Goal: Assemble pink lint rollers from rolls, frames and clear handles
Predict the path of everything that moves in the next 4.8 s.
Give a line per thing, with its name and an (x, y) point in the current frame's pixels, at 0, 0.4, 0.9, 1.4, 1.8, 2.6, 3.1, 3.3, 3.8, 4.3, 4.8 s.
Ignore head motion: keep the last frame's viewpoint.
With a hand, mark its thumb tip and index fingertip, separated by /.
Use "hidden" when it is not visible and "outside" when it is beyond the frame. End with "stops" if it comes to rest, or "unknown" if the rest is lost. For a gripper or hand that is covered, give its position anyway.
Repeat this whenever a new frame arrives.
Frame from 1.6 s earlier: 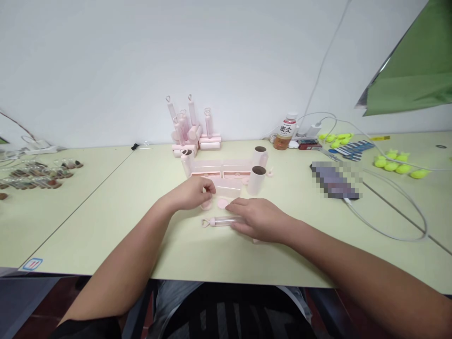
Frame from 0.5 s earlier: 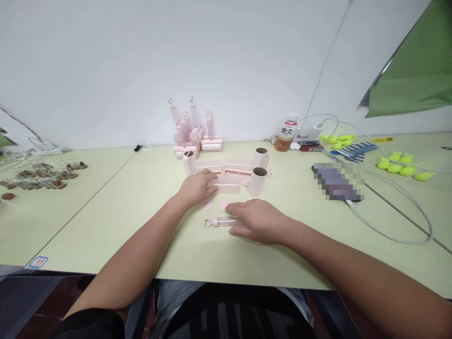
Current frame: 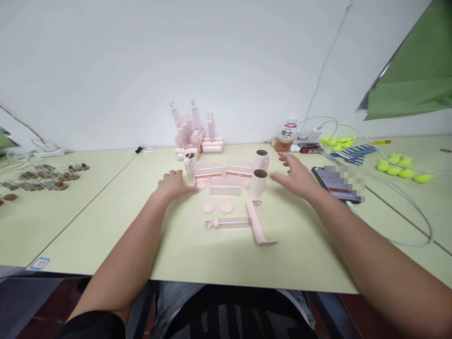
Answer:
pink roller frame: (257, 223) (257, 223) (257, 223) (257, 223) (257, 223) (257, 223) (257, 223) (257, 223) (257, 223) (257, 223) (255, 196)
clear handle with pink loop: (230, 223) (230, 223) (230, 223) (230, 223) (230, 223) (230, 223) (230, 223) (230, 223) (230, 223) (230, 223) (235, 197)
left hand: (198, 188)/(182, 177) (202, 187)/(188, 171) (203, 184)/(191, 177) (204, 182)/(191, 175) (204, 182)/(191, 175) (204, 201)/(194, 199) (223, 203)/(216, 205) (228, 207)/(222, 208) (223, 190)/(226, 178) (233, 202)/(229, 199) (240, 205)/(234, 199)

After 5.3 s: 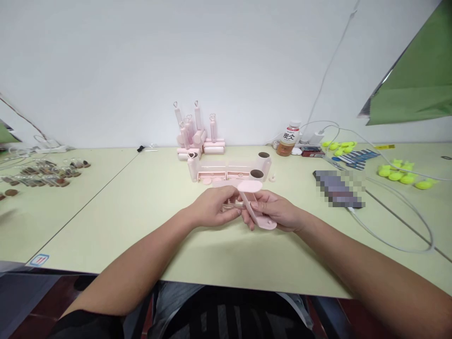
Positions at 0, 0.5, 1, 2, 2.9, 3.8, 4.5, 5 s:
pink roller frame: (252, 206) (258, 190) (236, 195) (227, 201) (227, 195) stops
clear handle with pink loop: (233, 205) (224, 207) (233, 226) (232, 222) (224, 224) (238, 205) (260, 216) (266, 189)
left hand: (238, 211)/(240, 205) (224, 212)/(221, 212) (233, 237)/(234, 224) (232, 231)/(234, 218) (218, 230)/(215, 227) (238, 215)/(234, 214) (253, 236)/(243, 238) (241, 213)/(230, 213)
right hand: (250, 204)/(243, 206) (251, 186)/(254, 188) (249, 201)/(243, 197) (243, 205)/(241, 207) (237, 216)/(237, 209) (236, 210)/(237, 206) (250, 225)/(244, 219) (254, 199)/(261, 202)

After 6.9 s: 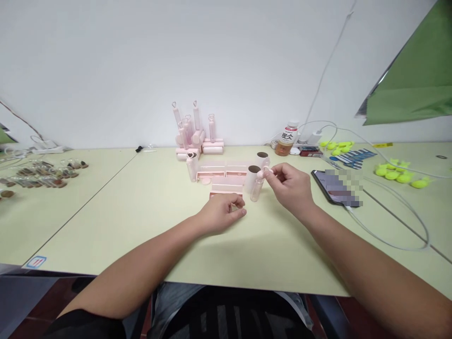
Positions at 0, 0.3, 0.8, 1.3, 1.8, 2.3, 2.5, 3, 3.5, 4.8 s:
white lint roll: (251, 180) (251, 180) (251, 180) (251, 180) (251, 180) (251, 180) (251, 180) (252, 180) (276, 152) (257, 183)
left hand: (245, 211)/(243, 211) (244, 212)/(242, 213) (242, 211)/(240, 214) (241, 210)/(239, 213) (241, 211)/(240, 214) (243, 215)/(241, 216) (242, 214)/(241, 215) (232, 204)/(232, 207) (229, 210)/(230, 214) (223, 172)/(229, 175)
right hand: (266, 171)/(270, 179) (262, 175)/(264, 178) (279, 166)/(279, 172) (276, 168)/(277, 175) (275, 169)/(277, 176) (275, 169)/(276, 176) (274, 169)/(275, 173) (262, 179)/(260, 176) (285, 163)/(288, 161) (271, 188)/(281, 193)

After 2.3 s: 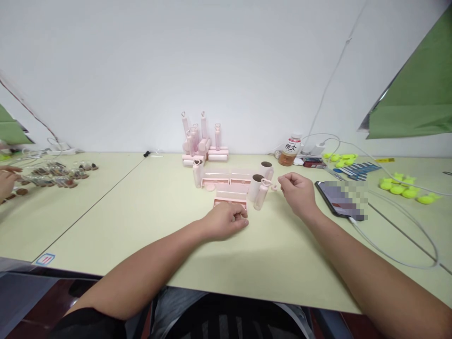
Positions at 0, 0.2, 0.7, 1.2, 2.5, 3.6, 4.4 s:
white lint roll: (254, 187) (254, 187) (257, 188) (280, 163) (261, 191) (254, 189) (257, 193)
pink round end cap: hidden hidden hidden hidden (230, 189) (231, 185) (242, 179)
left hand: (246, 222)/(245, 224) (246, 222)/(244, 223) (236, 211)/(236, 214) (233, 217)/(233, 221) (229, 180)/(233, 182) (233, 184)/(229, 186) (242, 208)/(240, 179)
right hand: (279, 178)/(280, 185) (278, 179)/(278, 183) (266, 188)/(264, 185) (288, 173)/(292, 172) (275, 197)/(285, 202) (262, 200)/(269, 183) (254, 204)/(250, 182)

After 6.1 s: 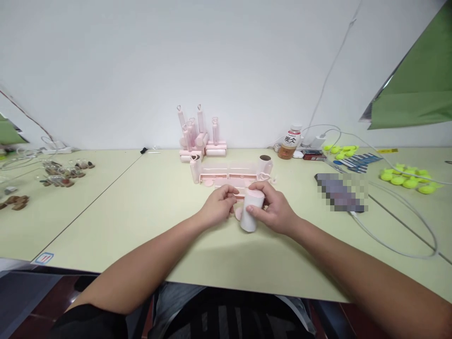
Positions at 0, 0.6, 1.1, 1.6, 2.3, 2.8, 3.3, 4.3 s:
white lint roll: (251, 210) (265, 200) (266, 197) (263, 197) (258, 190) (257, 189) (266, 182) (266, 188)
pink roller frame: (238, 197) (238, 197) (238, 197) (238, 197) (238, 197) (238, 197) (238, 197) (235, 211)
pink round end cap: (254, 193) (275, 183) (279, 183) (278, 184) (283, 188) (280, 188) (290, 183) (292, 185)
pink round end cap: (239, 213) (238, 218) (231, 216) (225, 215) (232, 190) (233, 189) (242, 178) (241, 190)
left hand: (236, 199)/(239, 196) (241, 223)/(234, 220) (228, 222)/(232, 212) (221, 220)/(223, 216) (234, 193)/(231, 188) (235, 192)/(232, 185) (232, 193)/(224, 172) (228, 213)/(226, 215)
right hand: (247, 208)/(250, 193) (262, 197)/(268, 181) (264, 195)/(272, 178) (262, 195)/(271, 179) (266, 191)/(270, 179) (263, 189)/(267, 181) (274, 181)/(276, 176) (273, 185)/(280, 175)

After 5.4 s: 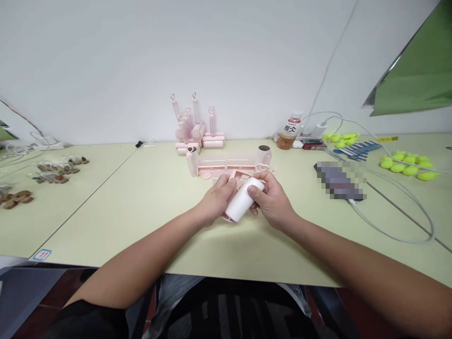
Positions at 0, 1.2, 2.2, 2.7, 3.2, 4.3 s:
pink roller frame: (230, 200) (232, 210) (239, 219) (239, 219) (239, 217) (237, 215)
pink round end cap: (256, 183) (245, 184) (233, 195) (233, 195) (233, 196) hidden
left hand: (239, 177)/(239, 185) (237, 187)/(239, 178) (225, 204)/(226, 206) (225, 203)/(228, 206) (225, 204)/(232, 200) (245, 210)/(236, 199)
right hand: (248, 185)/(253, 181) (235, 213)/(241, 173) (245, 222)/(227, 187) (247, 223)/(224, 191) (243, 220)/(225, 185) (239, 217)/(232, 178)

